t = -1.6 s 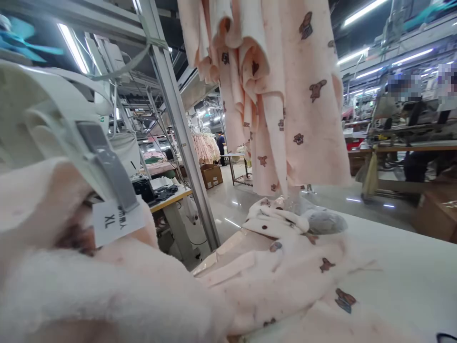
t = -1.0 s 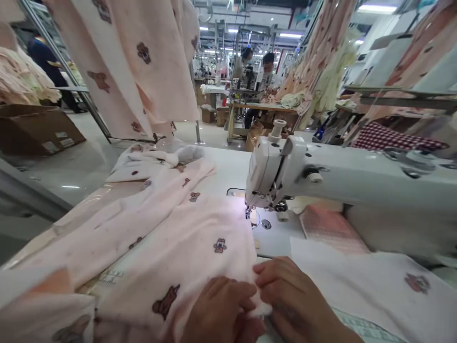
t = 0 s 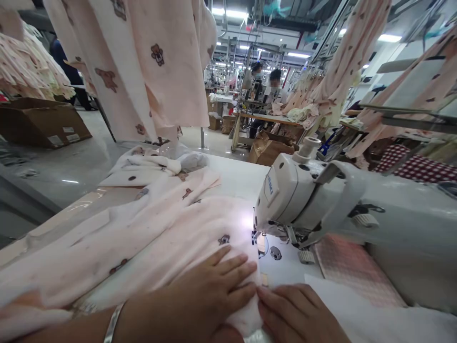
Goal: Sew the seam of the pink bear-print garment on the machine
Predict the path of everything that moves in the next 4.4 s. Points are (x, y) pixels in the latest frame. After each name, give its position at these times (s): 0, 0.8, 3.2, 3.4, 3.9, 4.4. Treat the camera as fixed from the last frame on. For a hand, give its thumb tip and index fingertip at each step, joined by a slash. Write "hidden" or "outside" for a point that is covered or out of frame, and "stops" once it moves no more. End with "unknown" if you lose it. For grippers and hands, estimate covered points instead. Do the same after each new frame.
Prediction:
pink bear-print garment: (175, 243) (177, 217) (180, 227) (177, 220) (179, 228) (170, 236)
left hand: (249, 342)/(258, 287) (243, 264)/(248, 240) (235, 260)/(238, 254) (233, 258)/(234, 257) (237, 258)/(233, 262) (235, 263)/(236, 269)
right hand: (277, 313)/(260, 307) (265, 262)/(257, 259) unknown

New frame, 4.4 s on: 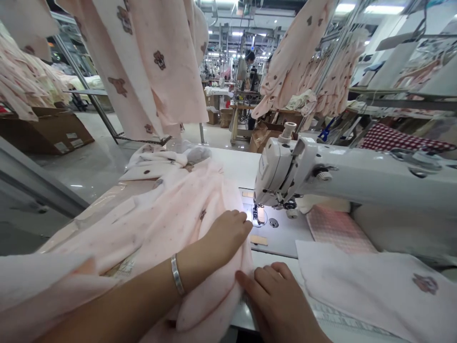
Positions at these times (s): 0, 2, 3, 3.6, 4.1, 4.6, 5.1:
pink bear-print garment: (182, 224) (186, 215) (179, 225) (180, 226) (179, 218) (180, 211) (186, 208)
left hand: (240, 231)/(242, 236) (250, 226)/(259, 211) (241, 240)/(243, 242) (249, 257)/(253, 250) (248, 225)/(253, 226) (249, 240)/(256, 230) (250, 230)/(253, 223)
right hand: (254, 288)/(239, 276) (173, 248)/(159, 235) (264, 261)/(258, 245) (272, 231)/(273, 239) (269, 217)/(270, 222) (277, 219)/(271, 225) (279, 220)/(270, 220)

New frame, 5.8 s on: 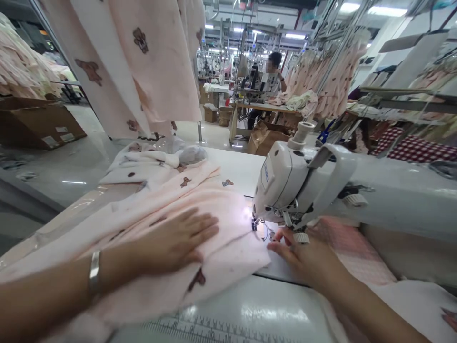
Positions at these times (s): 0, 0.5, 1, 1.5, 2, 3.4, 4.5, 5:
pink bear-print garment: (175, 212) (174, 253) (176, 248) (175, 249) (180, 237) (183, 235) (192, 281) (171, 259)
left hand: (209, 263)/(222, 234) (250, 265)/(254, 244) (251, 274)/(254, 250) (253, 273)/(257, 249) (256, 259)/(253, 230) (256, 242)/(251, 211) (233, 235)/(238, 237) (255, 275)/(254, 249)
right hand: (271, 240)/(276, 242) (278, 237)/(272, 239) (274, 236)/(270, 233) (265, 279)/(260, 249) (265, 259)/(260, 233) (279, 235)/(273, 226) (273, 300)/(258, 271) (282, 251)/(269, 251)

